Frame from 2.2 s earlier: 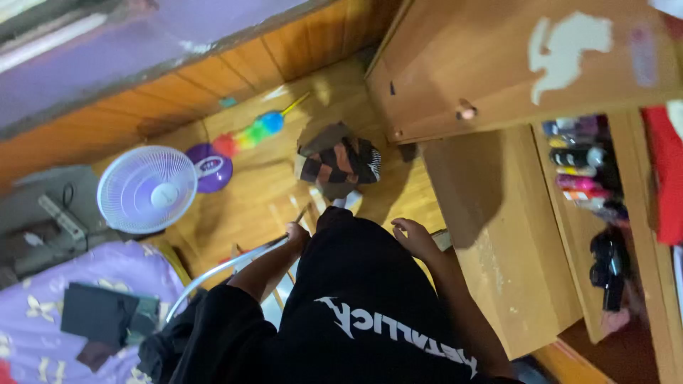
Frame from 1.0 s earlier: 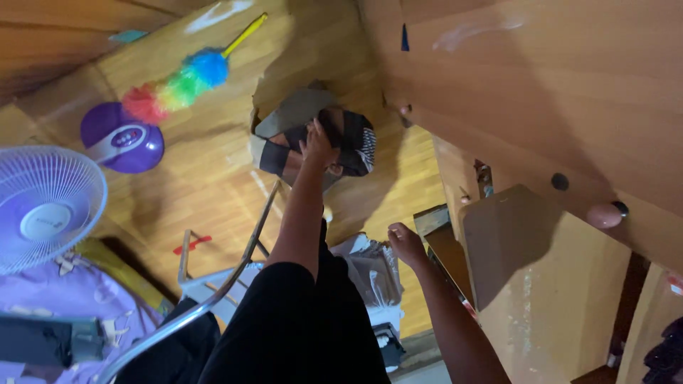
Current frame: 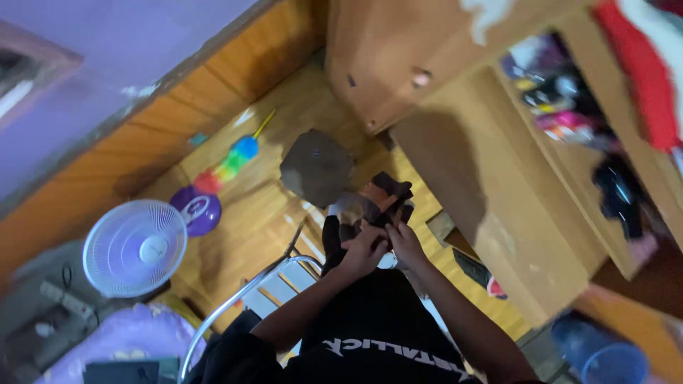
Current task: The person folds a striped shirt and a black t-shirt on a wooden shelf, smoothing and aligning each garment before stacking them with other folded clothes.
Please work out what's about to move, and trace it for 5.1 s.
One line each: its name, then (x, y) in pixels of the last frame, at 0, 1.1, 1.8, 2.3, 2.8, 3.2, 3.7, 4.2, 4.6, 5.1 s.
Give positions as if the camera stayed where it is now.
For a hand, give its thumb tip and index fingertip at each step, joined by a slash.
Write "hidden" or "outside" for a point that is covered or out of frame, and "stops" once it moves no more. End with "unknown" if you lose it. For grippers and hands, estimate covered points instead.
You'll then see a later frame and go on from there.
brown, orange and beige striped polo shirt: (379, 202) outside outside outside outside outside (556, 244) (531, 232) (555, 235) (550, 214)
left hand: (390, 243)/(388, 235) (570, 165)/(597, 121) (490, 347)/(486, 338) (499, 214)/(512, 209) (602, 120)/(634, 129) (482, 86)/(506, 88) (405, 171)/(431, 166) (424, 191)/(437, 168) (468, 173)/(479, 152) (503, 148)/(487, 128)
right hand: (385, 226)/(385, 236) outside outside outside outside outside (488, 334)/(476, 339) (458, 320)/(449, 316) (535, 282)/(520, 285) (559, 241)/(579, 242)

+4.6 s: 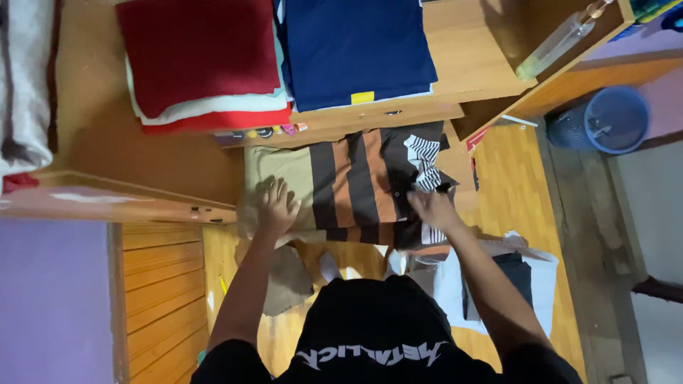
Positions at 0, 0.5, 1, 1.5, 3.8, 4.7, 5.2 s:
brown, orange and beige striped polo shirt: (352, 187) (352, 176) (355, 176) (353, 179) (354, 183) (364, 197) (358, 185)
left hand: (300, 200)/(289, 183) (296, 164)/(281, 162) (293, 145)/(280, 138) (302, 177)/(285, 165) (249, 242)/(242, 240) (246, 263)/(246, 266) (233, 242)/(226, 248)
right hand: (410, 201)/(413, 209) (406, 150)/(419, 132) (404, 132)/(418, 120) (397, 161)/(406, 141) (444, 216)/(442, 215) (477, 240)/(479, 242) (519, 198)/(506, 195)

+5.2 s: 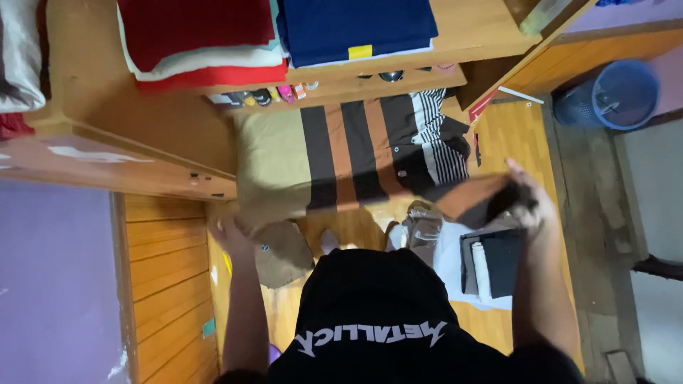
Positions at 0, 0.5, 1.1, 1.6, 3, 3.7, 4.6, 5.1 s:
left hand: (231, 212)/(225, 218) (269, 159)/(255, 151) (277, 152)/(274, 126) (258, 155)/(256, 155) (257, 220)/(255, 221) (270, 177)/(257, 167) (287, 130)/(277, 125) (265, 125)/(262, 128)
right hand: (519, 168)/(506, 165) (460, 107)/(472, 101) (429, 142)/(425, 123) (430, 114)/(436, 110) (464, 174)/(472, 173) (394, 130)/(397, 113) (434, 113)/(432, 105) (441, 103)/(438, 102)

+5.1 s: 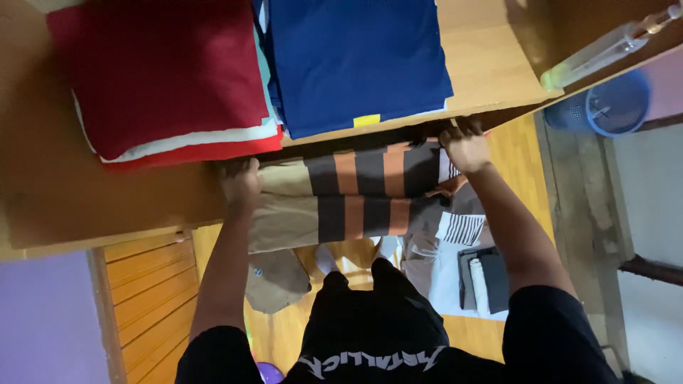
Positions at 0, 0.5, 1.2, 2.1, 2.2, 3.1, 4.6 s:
brown, orange and beige striped polo shirt: (360, 194) (357, 203) (364, 204) (370, 204) (371, 202) (364, 192) (371, 187)
left hand: (257, 159)/(253, 162) (255, 189)/(257, 186) (293, 206)/(285, 186) (291, 205)/(279, 182) (284, 202)/(270, 181) (270, 214)/(253, 194) (270, 259)/(265, 243)
right hand: (447, 134)/(444, 133) (441, 184)/(439, 163) (433, 193)/(423, 172) (449, 250)/(459, 254) (449, 240)/(455, 246) (459, 191)/(471, 191) (311, 204)/(317, 189)

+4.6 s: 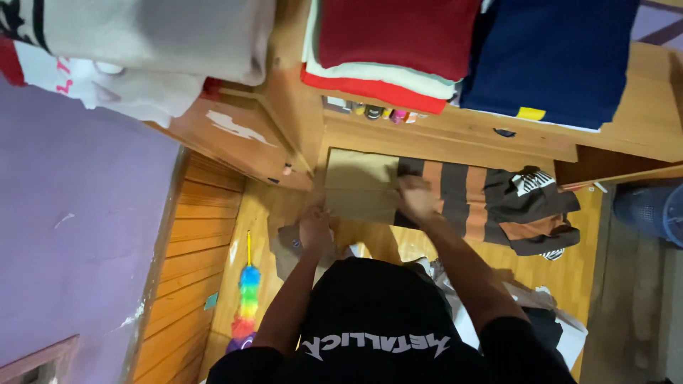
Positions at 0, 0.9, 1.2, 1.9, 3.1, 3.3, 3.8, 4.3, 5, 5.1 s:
brown, orange and beige striped polo shirt: (448, 196) (436, 195) (435, 198) (437, 198) (436, 200) (434, 200) (455, 206) (473, 213) (471, 208) (471, 207)
left hand: (325, 230)/(324, 215) (323, 209)/(321, 207) (327, 210)/(323, 207) (327, 220)/(327, 225) (330, 215)/(323, 223) (333, 210)/(330, 215) (371, 218)/(367, 214) (400, 235)/(402, 226) (411, 196)/(405, 174) (400, 190)/(395, 170)
right hand: (391, 190)/(399, 180) (337, 189)/(339, 181) (313, 166)/(315, 161) (324, 179)/(319, 162) (313, 186)/(331, 172) (304, 169)/(320, 168) (364, 170)/(368, 170) (429, 194)/(429, 196) (411, 207)/(421, 185) (413, 206)/(422, 184)

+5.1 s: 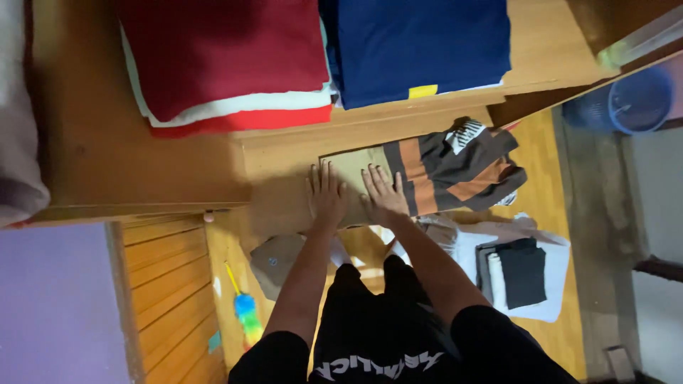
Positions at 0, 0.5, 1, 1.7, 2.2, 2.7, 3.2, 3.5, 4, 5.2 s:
left hand: (344, 182)/(332, 163) (360, 218)/(350, 191) (356, 240)/(351, 220) (360, 244)/(348, 230) (359, 231)/(349, 210) (362, 190)/(357, 163) (360, 191)/(355, 164) (361, 191)/(356, 163) (358, 189)/(353, 163) (362, 182)/(358, 154)
right hand: (361, 195)/(362, 169) (363, 186)/(363, 165) (284, 216)/(285, 195) (313, 190)/(323, 169) (383, 171)/(398, 149) (408, 189)/(415, 168) (452, 179)/(476, 166) (426, 191)/(438, 173) (434, 183)/(447, 163) (479, 126)/(486, 128)

